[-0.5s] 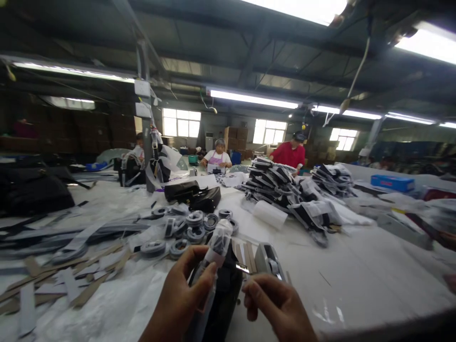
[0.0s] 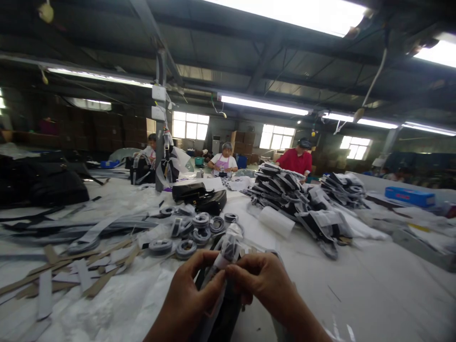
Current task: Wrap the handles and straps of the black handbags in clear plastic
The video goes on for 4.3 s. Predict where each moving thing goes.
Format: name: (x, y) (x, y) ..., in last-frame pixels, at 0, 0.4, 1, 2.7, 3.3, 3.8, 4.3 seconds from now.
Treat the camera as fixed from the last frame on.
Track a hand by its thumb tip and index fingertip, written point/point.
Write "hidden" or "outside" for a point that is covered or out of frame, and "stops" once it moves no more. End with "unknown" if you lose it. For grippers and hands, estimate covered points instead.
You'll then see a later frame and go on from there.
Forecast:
black handbag with plastic-wrapped strap: (222, 302) (227, 293) (226, 300) hidden (222, 287) stops
brown hang tag with string: hidden hidden hidden (197, 258) (198, 257) (183, 251) hidden
left hand: (227, 270)/(225, 263) (227, 267)/(226, 265) (232, 271)/(220, 247) (176, 265)/(182, 264) (181, 242)/(181, 244) (189, 216)/(190, 211) (221, 240)/(221, 223)
right hand: (227, 267)/(229, 282) (226, 261)/(238, 279) (232, 262)/(244, 233) unknown

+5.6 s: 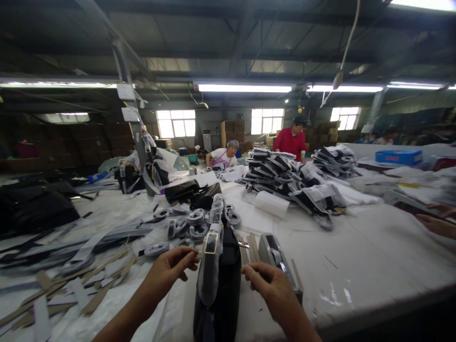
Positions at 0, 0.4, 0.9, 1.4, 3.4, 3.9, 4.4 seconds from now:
brown hang tag with string: hidden hidden (243, 301) (229, 307) (193, 327) (204, 339) outside
left hand: (199, 254)/(202, 255) (222, 276)/(228, 270) (199, 270)/(202, 275) (182, 275)/(187, 270) unknown
right hand: (242, 266)/(240, 275) (214, 259)/(216, 279) (225, 263)/(215, 274) (229, 299)/(226, 268) (219, 294)/(220, 272) (204, 275)/(201, 274) (205, 278)/(200, 266)

